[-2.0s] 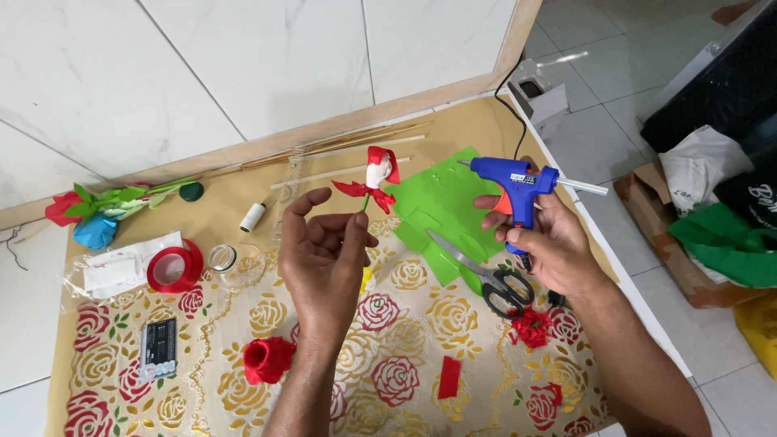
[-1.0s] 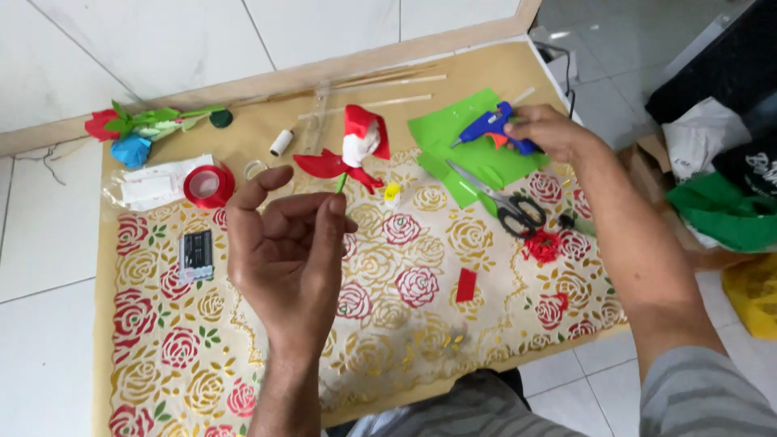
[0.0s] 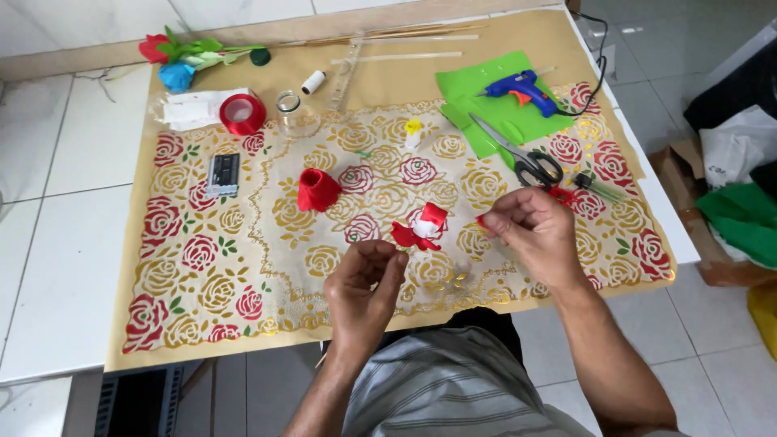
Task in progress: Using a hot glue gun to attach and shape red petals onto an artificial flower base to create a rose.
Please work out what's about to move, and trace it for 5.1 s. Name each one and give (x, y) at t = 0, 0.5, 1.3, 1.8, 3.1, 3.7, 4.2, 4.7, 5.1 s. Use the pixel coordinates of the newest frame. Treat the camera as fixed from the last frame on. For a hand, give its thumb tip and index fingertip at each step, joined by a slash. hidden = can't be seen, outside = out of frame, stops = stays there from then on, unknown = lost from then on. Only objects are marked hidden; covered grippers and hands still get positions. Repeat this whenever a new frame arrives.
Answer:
red and white artificial flower on a stick: (422, 231) (424, 251) (425, 256) (421, 264) stops
small red ribbon petal piece: (483, 221) (486, 231) (458, 261) (441, 253) (433, 269) (435, 252) (436, 252) (434, 270) (440, 254)
left hand: (403, 257)/(394, 251) (398, 279)/(383, 260) (397, 288)/(385, 243) (394, 292)/(377, 245) (395, 294)/(377, 248) (394, 294)/(376, 248) (394, 298)/(376, 248) (395, 297)/(374, 250) (396, 296)/(373, 268)
right hand: (487, 219)/(495, 209) (485, 240)/(497, 238) (480, 249)/(465, 244) (444, 248)/(436, 225) (441, 251)/(422, 256) (447, 251)/(422, 272) (442, 268)/(422, 273) (440, 275)/(422, 261) (445, 277)/(461, 258)

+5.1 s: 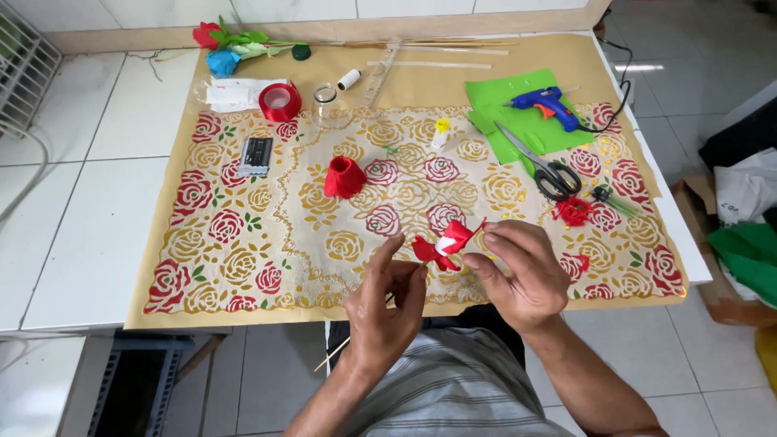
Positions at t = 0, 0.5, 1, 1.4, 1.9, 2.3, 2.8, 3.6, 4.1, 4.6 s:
red and white artificial flower on a stick: (443, 245) (455, 252) (460, 265) (454, 258) (460, 254) (469, 260) (476, 262) (481, 263) (477, 263) (470, 274)
small red ribbon petal piece: (467, 232) (468, 239) (487, 256) (482, 255) (488, 233) (493, 235) (500, 245) (510, 248) (507, 246) (496, 259)
left hand: (419, 271)/(402, 241) (429, 276)/(415, 251) (434, 283)/(419, 257) (425, 273)/(416, 247) (431, 276)/(416, 237) (446, 281)/(458, 248) (451, 283)/(475, 253) (451, 289)/(481, 262) (450, 288)/(478, 261) (453, 295)/(470, 259)
right hand: (470, 256)/(487, 238) (474, 260)/(474, 241) (487, 267)/(501, 228) (501, 270)/(496, 234) (511, 274)/(552, 214) (502, 270)/(525, 245) (501, 271)/(525, 252) (494, 278)/(500, 270) (492, 274)/(500, 263) (494, 289)/(545, 250)

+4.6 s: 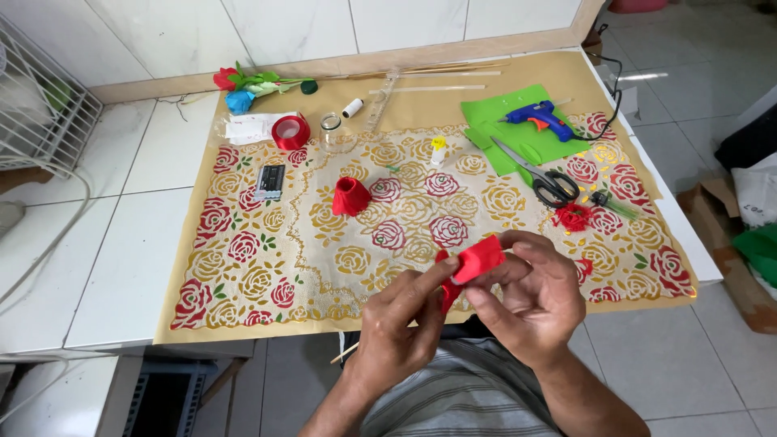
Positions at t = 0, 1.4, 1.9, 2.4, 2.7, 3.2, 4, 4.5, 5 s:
blue hot glue gun: (537, 114) (541, 109) (538, 106) (536, 104) (546, 86) (595, 53) (581, 79) (584, 84) (587, 90)
red and white artificial flower on a stick: (455, 274) (409, 239) (425, 199) (444, 169) (457, 148) (490, 115) (500, 119) (497, 119) (492, 127)
small red ribbon petal piece: (478, 260) (418, 209) (433, 177) (452, 147) (467, 126) (497, 92) (511, 98) (509, 99) (505, 106)
left hand: (441, 295)/(452, 260) (402, 259)/(408, 222) (420, 211)/(424, 189) (439, 178)/(445, 163) (452, 158)/(457, 141) (484, 126)/(483, 101) (488, 132)/(496, 102) (490, 129)/(493, 105) (486, 137)/(493, 123)
right hand: (481, 289)/(523, 249) (565, 116)/(555, 108) (554, 130)/(556, 121) (543, 127)/(558, 110) (558, 110)/(560, 107) (600, 88)/(590, 84) (591, 110)/(597, 94) (594, 115)/(605, 98) (592, 124)/(606, 98)

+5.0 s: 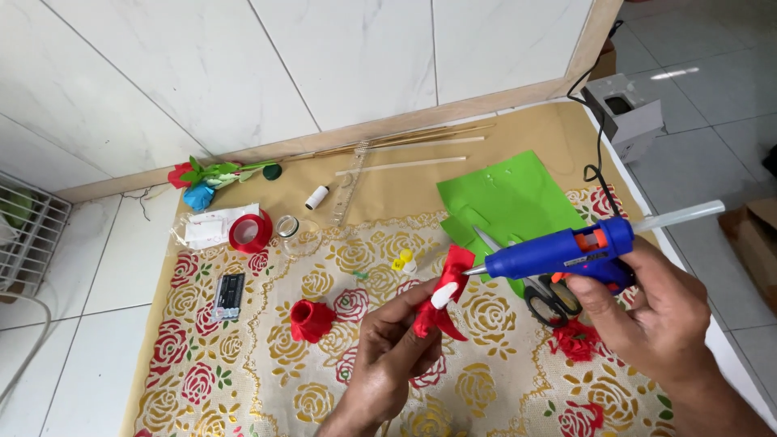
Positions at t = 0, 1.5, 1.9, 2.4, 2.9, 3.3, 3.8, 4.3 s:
blue hot glue gun: (565, 252) (570, 272) (569, 273) (568, 285) (566, 290) (566, 283) (561, 286) (565, 293)
right hand: (578, 284)/(596, 243) (573, 305)/(572, 263) (570, 305)/(573, 264) (573, 318)/(575, 270) (567, 321)/(575, 272) (564, 313)/(571, 268) (563, 316)/(566, 273) (564, 323)/(570, 277)

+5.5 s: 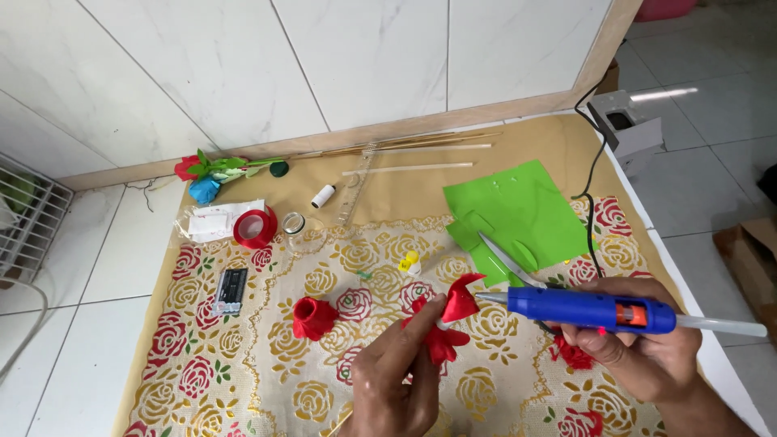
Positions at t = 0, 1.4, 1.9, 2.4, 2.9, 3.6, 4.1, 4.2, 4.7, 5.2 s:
blue hot glue gun: (591, 312) (572, 331) (599, 322) (578, 336) (717, 133) (524, 197) stops
red and white artificial flower on a stick: (446, 323) (450, 317) (444, 321) (443, 306) (379, 316) (356, 347) (361, 418) (355, 432) outside outside
small red ribbon petal piece: (461, 297) (467, 290) (467, 288) (462, 278) (393, 286) (372, 312) (378, 381) (372, 393) outside outside
left hand: (423, 343)/(438, 299) (430, 336)/(446, 293) (437, 353)/(449, 307) (432, 339)/(447, 295) (368, 344)/(384, 303) (350, 375)/(361, 330) outside/(367, 390) outside/(360, 402) outside outside
right hand: (586, 341)/(593, 293) (569, 353)/(577, 307) (582, 342)/(603, 294) (565, 353)/(570, 311) (719, 143)/(722, 137) (501, 211)/(490, 206) (402, 367)/(379, 348) (399, 385)/(377, 360) outside/(347, 428) outside

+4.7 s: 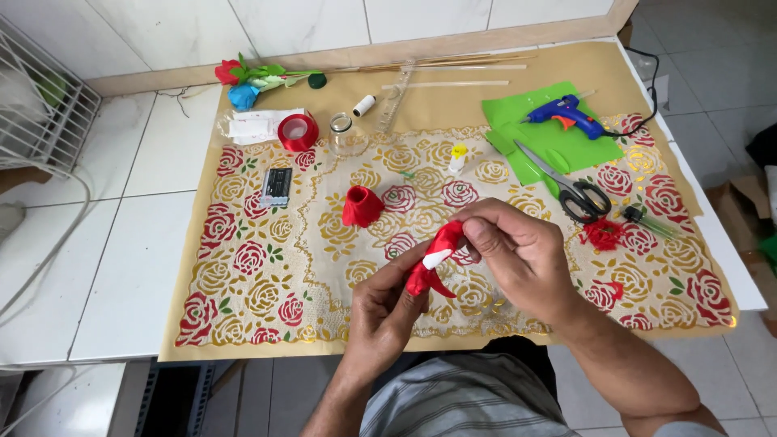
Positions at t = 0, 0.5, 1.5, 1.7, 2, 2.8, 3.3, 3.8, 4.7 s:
red and white artificial flower on a stick: (435, 261) (424, 263) (432, 276) (433, 274) (428, 268) (420, 255) (421, 250) (431, 258) (437, 261)
small red ribbon petal piece: (449, 235) (434, 245) (445, 264) (445, 263) (446, 254) (433, 237) (430, 231) (439, 238) (446, 240)
left hand: (424, 280)/(435, 243) (415, 284)/(425, 248) (423, 295)/(439, 264) (424, 294)/(438, 262) (421, 291)/(431, 260) (417, 276)/(423, 240) (417, 277)/(421, 239) (424, 281)/(437, 244) (430, 281)/(442, 247)
right hand: (471, 226)/(454, 223) (455, 246)/(436, 236) (450, 273)/(439, 257) (454, 269)/(442, 249) (465, 245)/(458, 235) (440, 258)/(458, 233) (469, 249)/(469, 231) (447, 252)/(456, 233) (465, 266)/(464, 252)

